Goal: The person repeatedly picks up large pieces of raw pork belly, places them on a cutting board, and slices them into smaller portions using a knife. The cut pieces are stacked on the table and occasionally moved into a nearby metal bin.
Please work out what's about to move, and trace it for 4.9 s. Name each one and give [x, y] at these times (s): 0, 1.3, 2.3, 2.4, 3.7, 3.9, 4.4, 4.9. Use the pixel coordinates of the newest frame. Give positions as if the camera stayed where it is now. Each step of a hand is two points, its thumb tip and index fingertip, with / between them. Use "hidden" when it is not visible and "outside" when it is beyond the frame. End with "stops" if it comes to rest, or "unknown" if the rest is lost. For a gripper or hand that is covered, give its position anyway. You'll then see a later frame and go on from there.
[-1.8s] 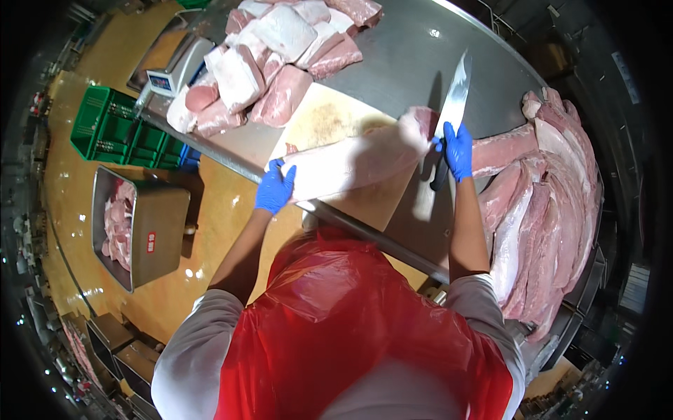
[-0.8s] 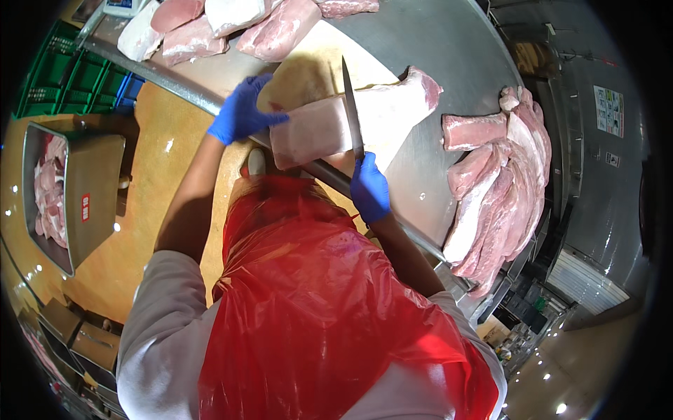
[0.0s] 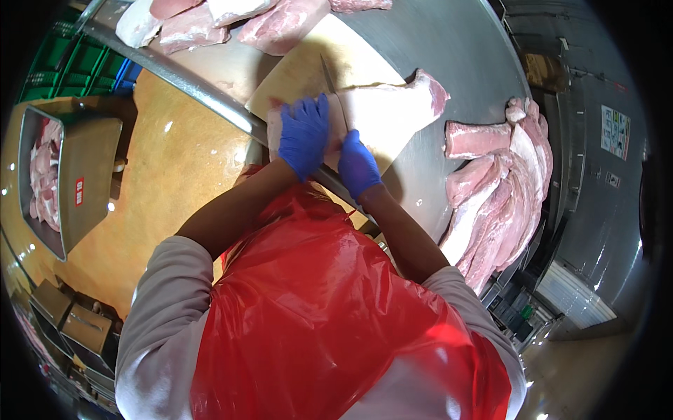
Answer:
large knife with black handle: [336, 100] [422, 137] [382, 107] [379, 103] [412, 190] [406, 209] [426, 214] [429, 212]
pork loin with white fat and dark red tip: [368, 115] [384, 101] [382, 108] [386, 107] [405, 101] [405, 101] [415, 93] outside
pork chunk with rounded white fat cap: [300, 128] [251, 57] stops
left hand: [319, 146]/[320, 98] [387, 135]/[395, 82] [362, 145]/[362, 93] [363, 145]/[362, 93] outside outside [413, 119]/[421, 91] outside
right hand: [344, 154]/[346, 147] [414, 175]/[421, 176] [399, 144]/[400, 138] [395, 138]/[395, 133] [393, 218]/[396, 223] [387, 232]/[388, 236] [404, 231]/[402, 231] [410, 226]/[410, 224]

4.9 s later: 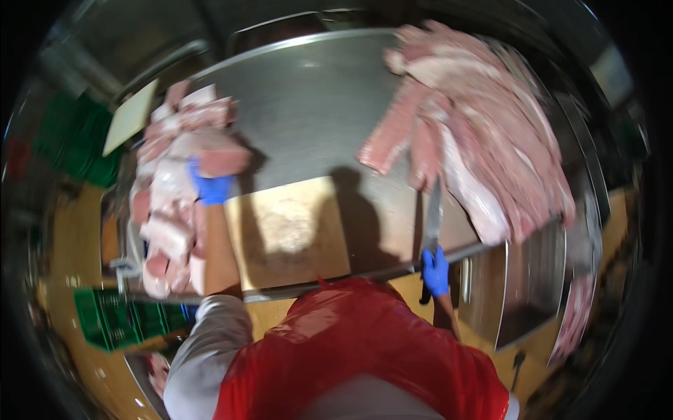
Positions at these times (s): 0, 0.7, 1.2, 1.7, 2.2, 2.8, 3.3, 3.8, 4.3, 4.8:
large knife with black handle: [432, 224] [479, 259] [503, 283] [508, 209] [374, 187] [391, 213] [393, 223] [369, 187] [326, 233] [321, 246]
long tapered pork loin: hidden [512, 169] [521, 180] [485, 187] [333, 163] [293, 220] [306, 235] [314, 231] [305, 240] [305, 238]
left hand: [192, 155]/[208, 144] [478, 160]/[498, 134] [488, 154]/[499, 143] [435, 179]/[443, 177] [278, 207]/[283, 194] [285, 269]/[277, 259] [332, 243]/[324, 212] [290, 274]/[273, 234] [262, 280]/[240, 254] [270, 282]/[248, 252]
right hand: [426, 252]/[430, 248] [462, 279]/[462, 282] [485, 288]/[481, 286] [500, 212]/[497, 204] [413, 150]/[382, 131] [390, 227]/[380, 224] [391, 233]/[381, 225] [366, 205]/[362, 204] [341, 269]/[346, 267] [336, 285]/[337, 280]

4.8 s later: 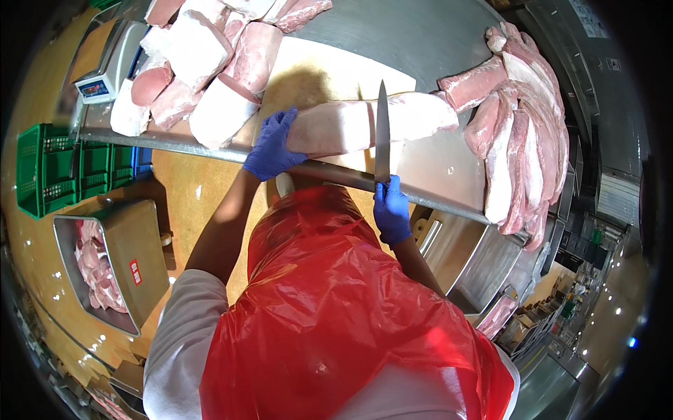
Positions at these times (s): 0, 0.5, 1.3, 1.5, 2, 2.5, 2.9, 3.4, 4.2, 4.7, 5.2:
large knife with black handle: [383, 139] [374, 150] [437, 154] [438, 118] [431, 8] [412, 117] [379, 125] [366, 123] [356, 108] [340, 85] [374, 184]
long tapered pork loin: [368, 122] [370, 125] [372, 120] [372, 120] [378, 57] [362, 110] [363, 105] [367, 106] [367, 105] [391, 101] [391, 101]
ragged pork end chunk: hidden hidden hidden hidden hidden hidden hidden hidden hidden [311, 112] [283, 110]
left hand: [304, 153]/[293, 107] [303, 161]/[294, 113] [371, 118]/[360, 92] [389, 105]/[378, 103] [418, 103]/[386, 70] [282, 178]/[254, 143] [286, 128]/[285, 83] [300, 143]/[296, 99] [332, 136]/[328, 81] [322, 120]/[324, 84] [288, 95]/[295, 84]
right hand: [378, 185]/[383, 181] [373, 197]/[378, 196] [427, 166]/[418, 159] [429, 126]/[425, 125] [437, 29]/[424, 34] [412, 148]/[410, 153] [378, 170]/[383, 167] [368, 170]/[374, 164] [366, 158]/[371, 154] [354, 129]/[355, 121] [396, 226]/[398, 222]

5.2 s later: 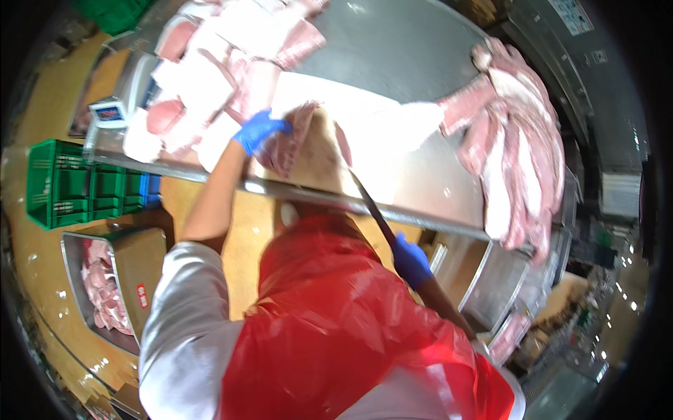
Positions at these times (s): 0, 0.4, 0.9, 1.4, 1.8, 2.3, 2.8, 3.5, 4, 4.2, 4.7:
large knife with black handle: [373, 210] [405, 190] [419, 181] [405, 177] [395, 140] [395, 130] [398, 153] [406, 200] [430, 192] [442, 190] [417, 193]
long tapered pork loin: [387, 131] [387, 131] [391, 127] [388, 132] [384, 127] [411, 127] [411, 127] [411, 127] [411, 127] [420, 127] [363, 133]
ragged pork end chunk: [286, 140] [222, 25] outside outside outside outside outside outside hidden hidden hidden
rectangular pork chunk: hidden hidden hidden hidden hidden hidden [354, 134] [287, 99] outside stops
left hand: [291, 126]/[297, 117] outside/[210, 9] [386, 156]/[383, 108] [358, 152]/[360, 119] [356, 138]/[355, 100] [358, 117]/[348, 90] [362, 151]/[367, 108] [297, 92]/[294, 87] [373, 92]/[364, 70] [408, 145]/[410, 110] [351, 161]/[354, 109]
right hand: [396, 249]/[398, 244] [402, 230]/[408, 232] [414, 217]/[421, 219] [410, 213]/[415, 213] [403, 178]/[409, 173] [404, 171]/[408, 165] [411, 194]/[412, 186] [415, 241]/[418, 239] [418, 222]/[423, 223] [429, 220]/[433, 222] [412, 226]/[417, 227]

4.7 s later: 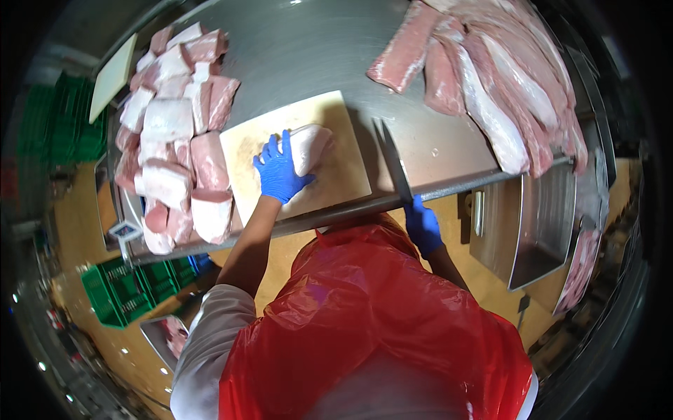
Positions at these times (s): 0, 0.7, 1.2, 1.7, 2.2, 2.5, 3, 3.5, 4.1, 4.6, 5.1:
large knife with black handle: [396, 168] [325, 148] [323, 148] [383, 150] [394, 139] [408, 130] [363, 99] [344, 123] [494, 162] [499, 162] [464, 124]
long tapered pork loin: [302, 150] [299, 152] [285, 151] [245, 173] [135, 106] [145, 97] stops
small pork scrap: hidden hidden [251, 173] [251, 173] [251, 173] [289, 196] [166, 315] hidden hidden hidden hidden
long pork loin with white fat side: [404, 47] [404, 47] [404, 47] [404, 47] [404, 47] [404, 47] [404, 47] [404, 47] [418, 33] [411, 43] [362, 109]
left hand: [312, 176]/[284, 132] [317, 169]/[284, 130] [307, 160]/[275, 129] [256, 170]/[244, 146] [167, 88]/[160, 97] [356, 171]/[352, 144] [257, 213]/[261, 208] [186, 257]/[175, 269] [402, 84]/[386, 48] [395, 66]/[380, 51] [376, 136]/[373, 145]
right hand: [407, 205]/[413, 203] [354, 188]/[354, 178] [344, 172]/[343, 161] [393, 196]/[397, 191] [400, 176]/[407, 178] [408, 168]/[414, 168] [375, 137]/[379, 131] [357, 157]/[363, 150] [483, 191]/[484, 192] [490, 188]/[490, 193] [465, 159]/[469, 157]

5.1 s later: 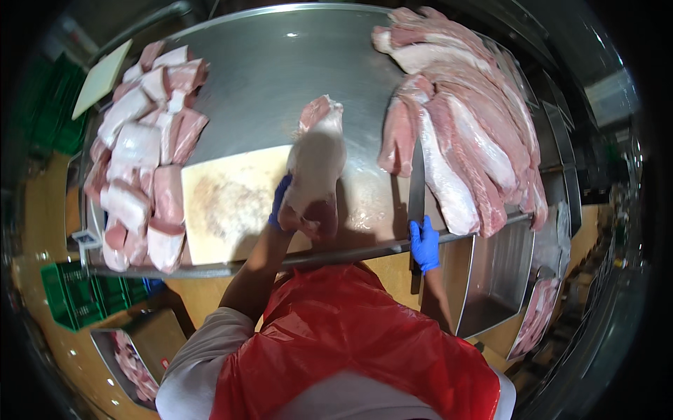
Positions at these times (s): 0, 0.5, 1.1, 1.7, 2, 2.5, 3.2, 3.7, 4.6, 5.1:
large knife with black handle: [416, 189] [346, 198] [351, 196] [386, 198] [406, 185] [402, 222] [350, 196] [290, 211] [263, 218] [250, 196]
long pork loin with white fat side: [314, 168] [190, 219] [206, 196] [238, 187] [289, 134] [303, 116] [252, 217] [244, 232] [232, 232] [237, 223]
left hand: [326, 194]/[323, 201] [169, 253]/[178, 247] [233, 212]/[207, 182] [252, 185]/[259, 187] [237, 129]/[225, 125] [255, 125]/[255, 123] [209, 255]/[200, 244] [209, 247]/[201, 237] [243, 251]/[220, 211] [250, 246]/[228, 206]
right hand: [411, 223]/[417, 221] [351, 237]/[357, 234] [355, 233]/[358, 233] [382, 227]/[383, 232] [393, 213]/[393, 216] [391, 252]/[392, 253] [350, 229]/[353, 230] [305, 252]/[307, 247] [279, 265]/[284, 255] [262, 233]/[267, 227]

